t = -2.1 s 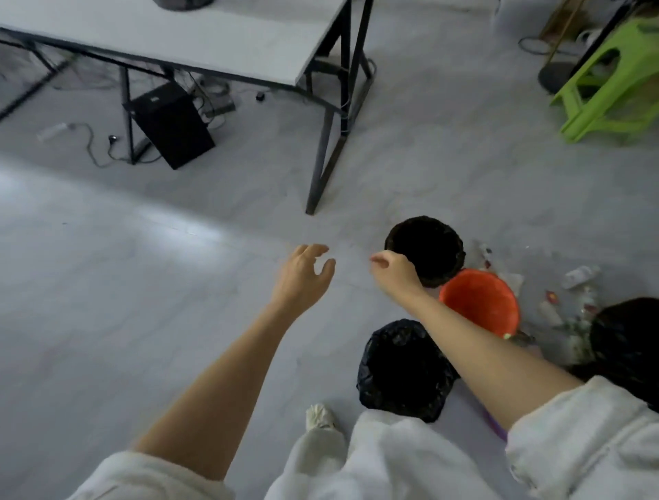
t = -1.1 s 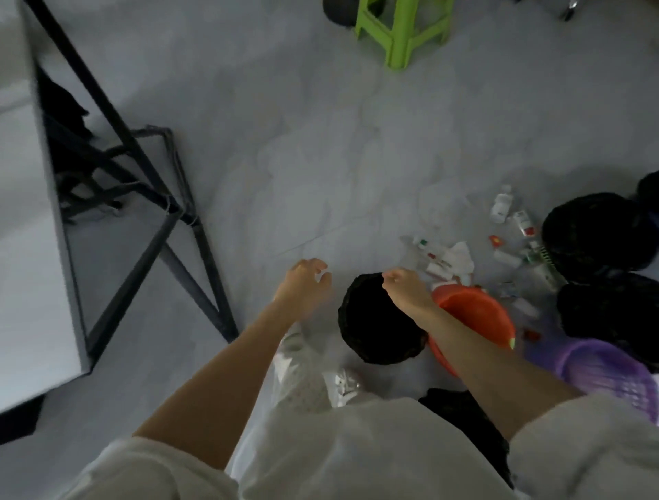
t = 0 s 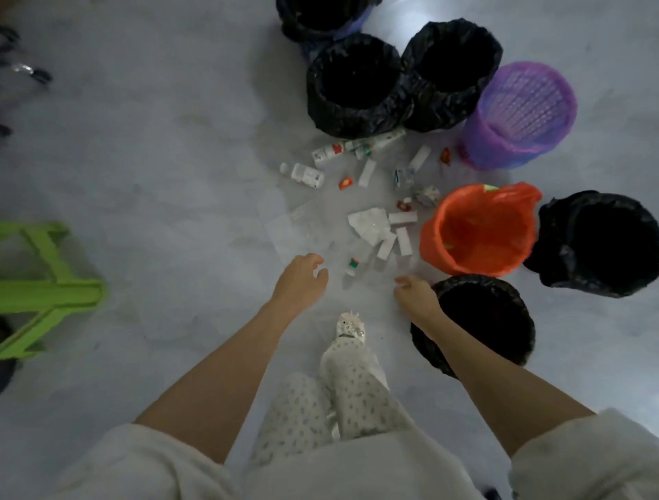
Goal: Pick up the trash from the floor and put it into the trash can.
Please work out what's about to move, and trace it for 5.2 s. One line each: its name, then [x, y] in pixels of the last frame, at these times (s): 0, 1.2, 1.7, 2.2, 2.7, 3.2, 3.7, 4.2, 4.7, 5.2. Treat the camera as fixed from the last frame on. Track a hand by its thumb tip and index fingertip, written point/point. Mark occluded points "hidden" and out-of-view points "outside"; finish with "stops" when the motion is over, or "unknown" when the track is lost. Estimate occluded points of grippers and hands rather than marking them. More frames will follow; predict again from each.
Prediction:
clear bottle with green neck band: [357, 260] [361, 250] [369, 254] [444, 310] [460, 329] stops
white paper tissue: [370, 224] [370, 224] [370, 224] [370, 224] [370, 224] [370, 224] [368, 233] [386, 249] [457, 310] [438, 300]
white foam block: [386, 245] [386, 245] [386, 245] [386, 245] [386, 245] [386, 245] [383, 243] [390, 272] [459, 332] [436, 312]
left hand: [324, 267]/[320, 259] [327, 238]/[323, 221] [344, 245]/[347, 237] [429, 292]/[434, 281] [458, 317]/[468, 312] [377, 248]/[386, 237] [361, 249]/[367, 241] [384, 251]/[384, 251] [456, 310]/[462, 310] [428, 246]/[435, 245]
right hand: [400, 289]/[394, 279] [347, 261]/[370, 250] [361, 270]/[377, 268] [428, 332]/[441, 336] [454, 354]/[471, 360] [387, 270]/[396, 264] [376, 256]/[390, 247] [385, 279]/[398, 277] [450, 338]/[463, 346] [431, 270]/[438, 262]

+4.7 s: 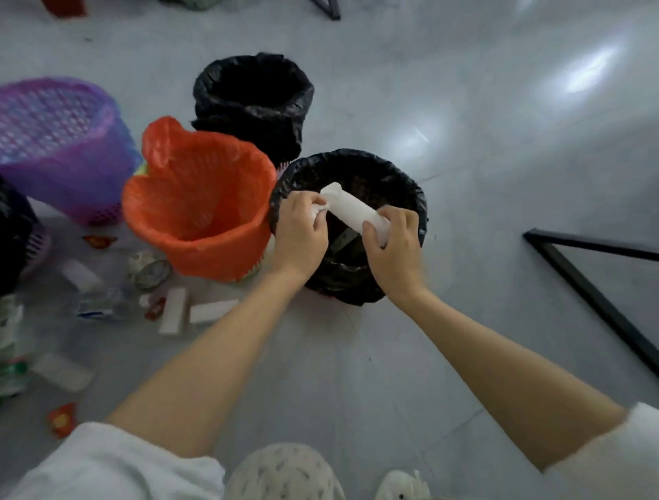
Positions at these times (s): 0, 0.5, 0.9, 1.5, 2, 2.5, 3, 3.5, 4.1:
white paper tissue: [317, 209] [301, 240] hidden hidden hidden hidden hidden hidden hidden
white foam block: [355, 211] [321, 246] hidden hidden hidden hidden hidden hidden hidden
white foam block: [174, 311] [174, 311] [174, 311] [212, 325] [236, 281] [325, 202] [335, 249] stops
white foam block: [212, 311] [212, 311] [212, 311] [230, 335] [251, 276] [351, 245] hidden hidden hidden
clear bottle with blue label: [101, 306] [101, 306] [101, 306] [101, 306] [101, 306] [101, 306] [101, 306] [101, 306] [121, 329]
small red candy wrapper: [155, 309] [155, 309] [155, 309] [155, 309] [155, 309] [155, 309] [155, 309] [155, 309] [180, 340]
left hand: [318, 212]/[318, 205] [199, 250]/[203, 242] [177, 320]/[158, 302] [205, 337]/[196, 319] [227, 298]/[224, 285] [321, 213]/[309, 186] [165, 267]/[164, 245] [96, 323]/[87, 283] [107, 346]/[101, 316]
right hand: [366, 222]/[378, 209] [241, 244]/[230, 233] [211, 323]/[201, 287] [244, 343]/[235, 325] [251, 251]/[253, 244] [364, 203]/[366, 200] [207, 246]/[200, 237] [161, 321]/[155, 294] [198, 362]/[191, 352]

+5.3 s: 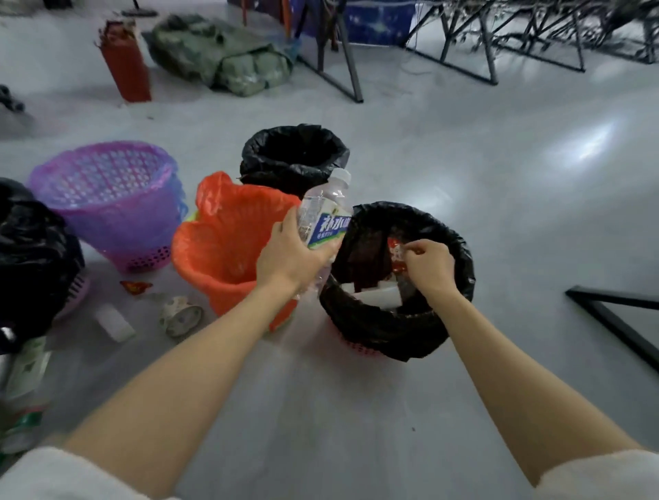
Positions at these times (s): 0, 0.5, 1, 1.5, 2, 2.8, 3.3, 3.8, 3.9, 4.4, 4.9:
white foam block: [73, 424] [73, 424] [73, 424] [73, 424] [46, 452] [296, 290] [430, 261] hidden hidden hidden hidden
clear bottle with blue label: [323, 227] [363, 254] stops
clear bottle with red and white label: outside outside outside outside outside [258, 272] [373, 249] [345, 263] stops
orange snack packet: [67, 494] [67, 494] [67, 494] [67, 494] [91, 468] [331, 267] [412, 280] hidden hidden hidden hidden
left hand: [341, 235]/[303, 210] [330, 248]/[314, 231] [93, 396]/[90, 382] outside outside [255, 310]/[231, 255] [376, 252]/[371, 225] [326, 246]/[322, 234] [284, 261]/[283, 252] [73, 486]/[47, 459] outside
right hand: [411, 247]/[402, 243] [382, 245]/[376, 233] [158, 378]/[148, 364] outside/[34, 476] [89, 465]/[95, 451] [322, 276]/[327, 276] [415, 268]/[431, 242] [364, 236]/[357, 226] [319, 240]/[310, 231] [143, 413]/[133, 402] [56, 432]/[68, 403]

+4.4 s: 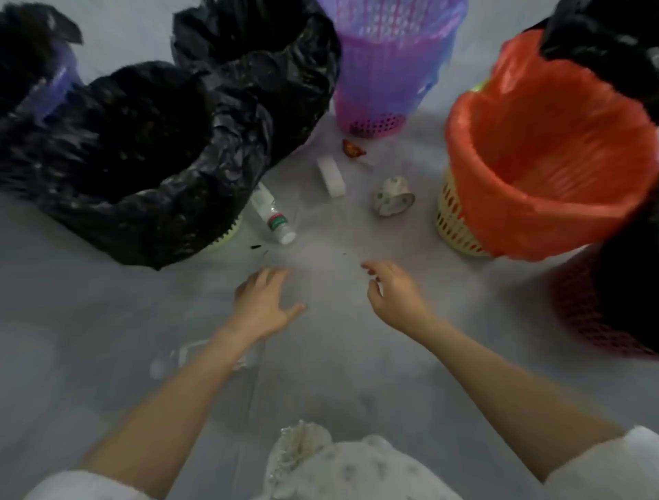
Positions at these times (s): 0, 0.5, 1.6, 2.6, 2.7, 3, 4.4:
clear bottle with fruit-print label: [196, 357] [226, 309] [382, 270] outside outside outside outside
clear bottle with green neck band: [271, 213] [271, 213] [450, 267] outside outside hidden hidden
left hand: [308, 301]/[288, 267] [258, 318]/[241, 288] [418, 258]/[386, 236] outside outside outside outside
right hand: [371, 276]/[361, 261] [290, 249]/[298, 230] [469, 265]/[481, 239] outside outside outside outside

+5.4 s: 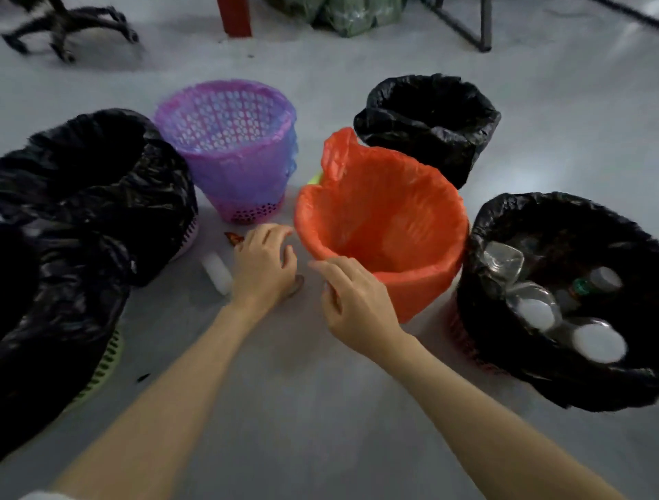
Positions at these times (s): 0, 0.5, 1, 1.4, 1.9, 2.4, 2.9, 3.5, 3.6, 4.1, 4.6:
white foam block: [217, 272] [217, 272] [235, 286] [256, 323] [421, 356] [573, 249] [542, 269] stops
patterned tape roll: [280, 282] [280, 282] [274, 303] [306, 356] [480, 398] [657, 276] [575, 295] stops
left hand: [289, 250]/[289, 237] [228, 285]/[219, 263] [228, 307]/[229, 286] [250, 339]/[245, 318] [413, 376]/[413, 346] [569, 272]/[568, 237] [561, 256]/[552, 238] [304, 262]/[299, 255] [270, 265]/[268, 256] [232, 268]/[232, 251] [239, 257]/[247, 247]
right hand: [328, 283]/[311, 265] [277, 295]/[260, 259] [284, 298]/[268, 276] [305, 363]/[309, 329] [497, 400]/[481, 364] outside [657, 270]/[640, 248] [360, 270]/[343, 259] [321, 283]/[306, 272] [264, 316]/[268, 283] [260, 333]/[268, 288]

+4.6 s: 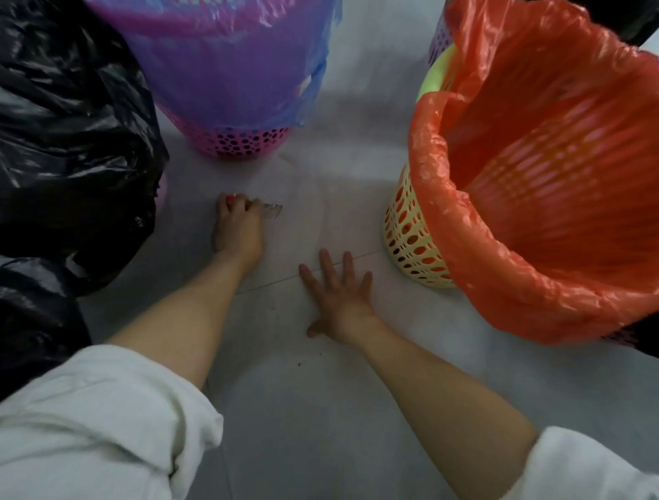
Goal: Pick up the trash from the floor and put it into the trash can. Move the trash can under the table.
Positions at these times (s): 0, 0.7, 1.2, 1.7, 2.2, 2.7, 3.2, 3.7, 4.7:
red and gold wrapper: [233, 201] [438, 358] outside outside [647, 357] [590, 361] stops
left hand: [248, 220]/[254, 199] [447, 372]/[426, 347] outside outside outside [587, 264]/[531, 258] outside unknown
right hand: [308, 330]/[302, 263] [490, 425]/[467, 379] outside outside outside outside outside unknown

